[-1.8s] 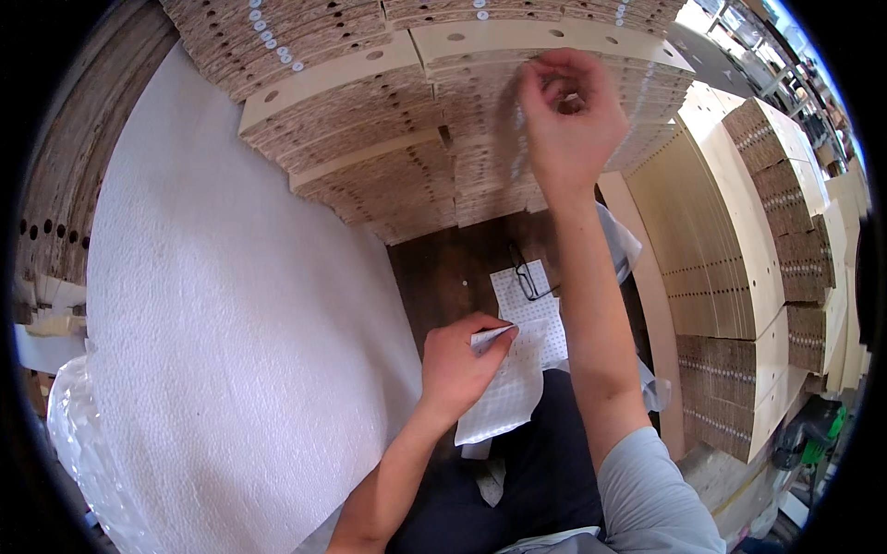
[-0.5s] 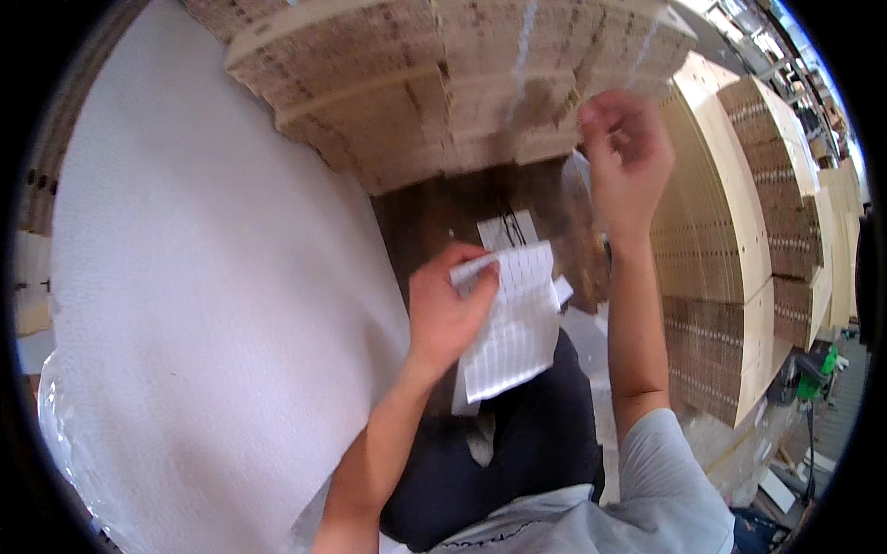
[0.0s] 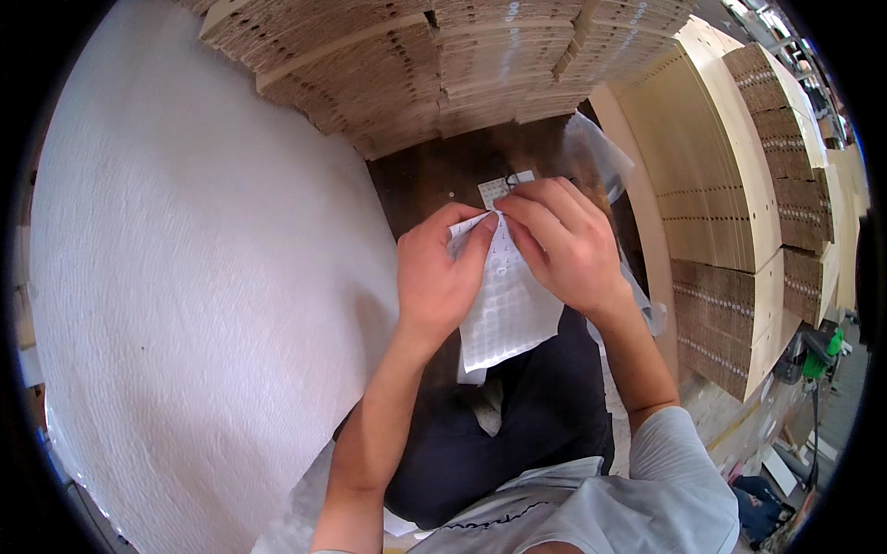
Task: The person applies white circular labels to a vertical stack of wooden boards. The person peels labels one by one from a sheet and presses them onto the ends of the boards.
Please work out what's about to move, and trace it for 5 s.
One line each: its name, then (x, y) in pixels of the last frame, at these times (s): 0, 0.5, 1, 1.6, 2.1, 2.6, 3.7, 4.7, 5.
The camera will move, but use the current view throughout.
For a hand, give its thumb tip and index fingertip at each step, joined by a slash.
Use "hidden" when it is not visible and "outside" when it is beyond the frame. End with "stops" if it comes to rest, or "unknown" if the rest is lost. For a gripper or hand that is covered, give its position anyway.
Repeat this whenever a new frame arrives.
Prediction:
white sheet of round labels: (509, 291) (497, 292) (487, 287) (484, 334) (481, 347) (473, 354) (478, 341) (462, 328) (473, 285)
left hand: (489, 224)/(483, 226) (470, 219)/(467, 220) (452, 212)/(453, 214) (482, 284)/(481, 270) (486, 291)/(481, 280) (472, 299)/(468, 285) (466, 280)/(461, 267) (416, 253)/(435, 250) (439, 259)/(438, 257)
right hand: (515, 229)/(509, 206) (501, 224)/(503, 212) (489, 211)/(474, 196) outside outside (310, 4)/outside (395, 101)/(414, 80) (455, 264)/(435, 250) (383, 84)/(380, 69)

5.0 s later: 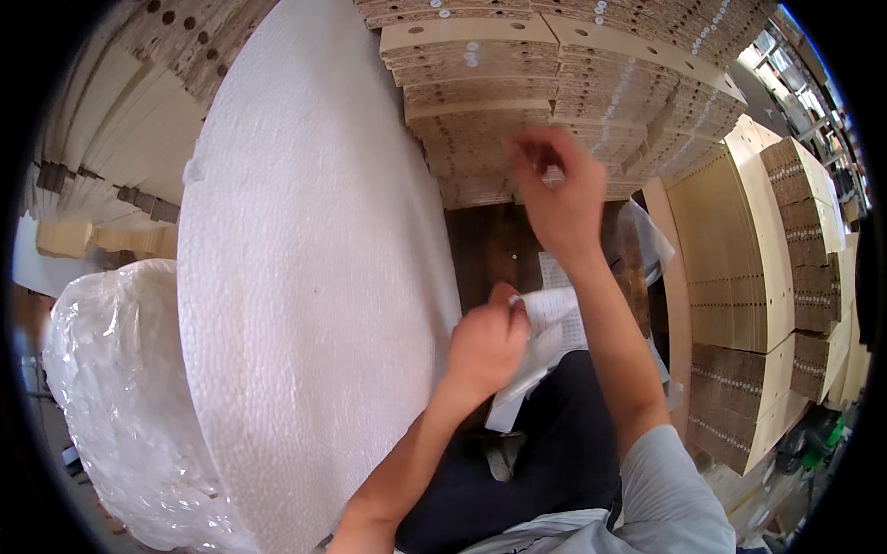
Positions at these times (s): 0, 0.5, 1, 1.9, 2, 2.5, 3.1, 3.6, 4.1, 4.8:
white sheet of round labels: (538, 332) (524, 378) (527, 376) (538, 359) (537, 362) (520, 385) (534, 365) (540, 354) (545, 345) (524, 334)
left hand: (515, 305)/(511, 304) (524, 345)/(514, 333) (526, 347)/(514, 339) (529, 339)/(524, 323) (529, 343)/(522, 330) (527, 349)/(514, 340) (524, 346)/(521, 328) (528, 338)/(524, 324) (534, 328)/(524, 322) (509, 290)/(511, 294)
right hand: (515, 151)/(515, 139) (468, 81)/(483, 80) (473, 86)/(480, 82) (487, 96)/(509, 78) (479, 95)/(498, 78) (471, 89)/(499, 78) (477, 101)/(499, 74) (486, 97)/(496, 78) (489, 91)/(514, 82) (527, 283)/(527, 270)

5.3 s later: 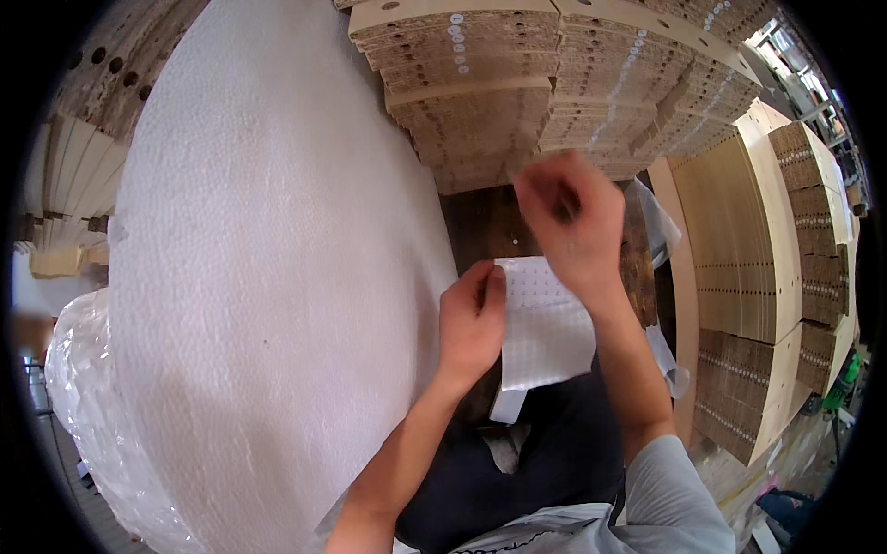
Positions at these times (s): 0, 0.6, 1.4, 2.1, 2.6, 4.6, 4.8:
white sheet of round labels: (541, 321) (519, 368) (543, 308) (551, 333) (543, 361) (502, 386) (502, 393)
left hand: (496, 275)/(502, 273) (534, 332)/(524, 318) (519, 282)/(517, 268) (531, 258)/(524, 264) (537, 295)/(523, 301) (512, 329)/(501, 320) (512, 339)/(500, 331)
right hand: (522, 189)/(529, 182) (470, 88)/(484, 88) (509, 132)/(515, 100) (574, 283)/(590, 293) (590, 296)/(592, 310) (480, 107)/(495, 108) (468, 113)/(493, 98)

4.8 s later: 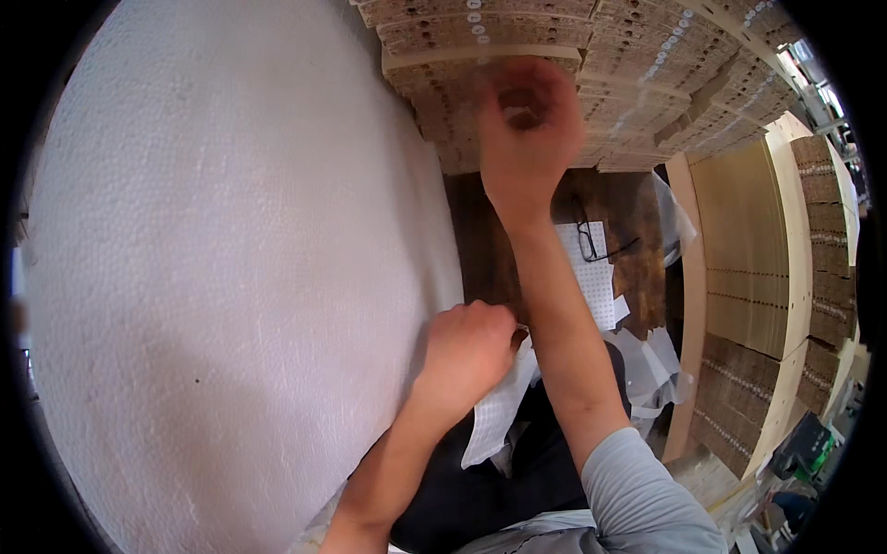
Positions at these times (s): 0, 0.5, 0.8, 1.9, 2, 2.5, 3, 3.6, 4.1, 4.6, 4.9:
white sheet of round labels: (502, 396) (499, 399) (500, 401) (501, 399) (501, 400) (503, 398) (503, 398) (504, 352) (518, 346) (515, 340) (514, 352)
left hand: (516, 338)/(503, 328) (513, 338)/(497, 332) (514, 339)/(500, 329) (517, 336)/(507, 323) (517, 336)/(507, 322) (526, 337)/(508, 330) (522, 337)/(507, 329) (509, 296)/(490, 288) (494, 282)/(485, 280) (488, 277)/(479, 274) (496, 298)/(485, 281)
right hand: (481, 83)/(511, 68) (485, 79)/(522, 58) (482, 75)/(522, 57) (485, 78)/(523, 66) (484, 77)/(521, 64) (500, 95)/(528, 79) (493, 87)/(518, 62) (517, 92)/(549, 88) (536, 265)/(532, 248) (530, 264)/(530, 251) (504, 118)/(508, 109)

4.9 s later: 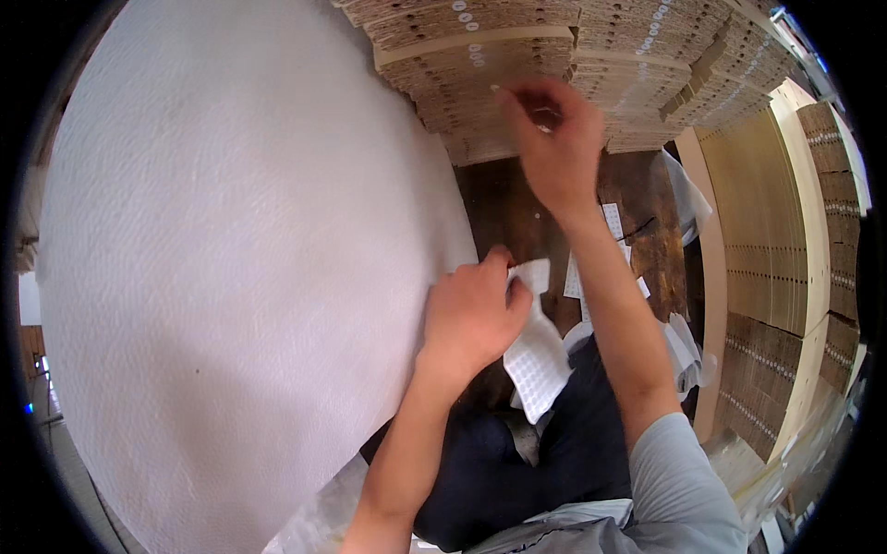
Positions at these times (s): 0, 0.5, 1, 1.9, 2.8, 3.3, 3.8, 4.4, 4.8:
white sheet of round labels: (534, 339) (518, 374) (517, 380) (512, 393) (512, 393) (511, 395) (524, 309) (533, 336) (531, 328)
left hand: (513, 285)/(500, 269) (516, 313)/(503, 302) (519, 318)/(506, 306) (519, 333)/(503, 325) (519, 335)/(504, 329) (517, 334)/(504, 327) (491, 275)/(480, 266) (485, 273)/(488, 272) (479, 274)/(482, 269)
right hand: (505, 103)/(509, 95) (478, 86)/(485, 80) (479, 83)/(490, 79) (484, 89)/(515, 75) (486, 98)/(521, 83) (484, 88)/(519, 81) (513, 210)/(515, 175) (512, 280)/(503, 254) (517, 267)/(512, 249)

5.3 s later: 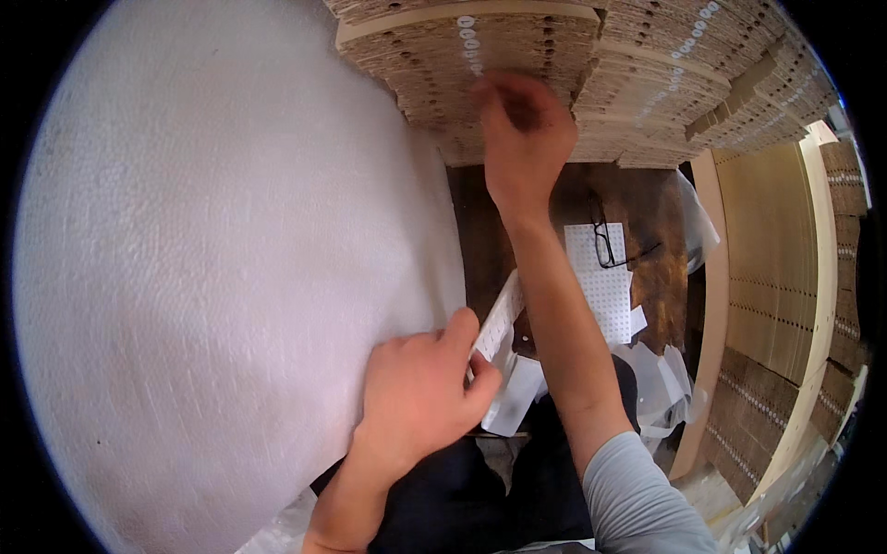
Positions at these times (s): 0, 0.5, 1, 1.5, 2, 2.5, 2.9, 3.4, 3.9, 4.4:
white sheet of round labels: (495, 339) (502, 346) (502, 348) (507, 357) (500, 350) (501, 313) (510, 370) (502, 377) (508, 366) (506, 352)
left hand: (475, 358)/(461, 352) (489, 370)/(474, 357) (490, 375)/(475, 363) (495, 380)/(480, 368) (492, 380)/(477, 369) (467, 342)/(454, 338) (452, 304)/(446, 311) (433, 311)/(444, 307) (475, 345)/(475, 337) (481, 346)/(482, 336)
right hand: (484, 88)/(487, 85) (497, 93)/(514, 89) (479, 92)/(511, 75) (485, 109)/(516, 97) (484, 99)/(511, 85) (493, 136)/(518, 124) (507, 294)/(500, 255) (480, 300)/(485, 280) (486, 107)/(494, 101) (475, 111)/(483, 105)

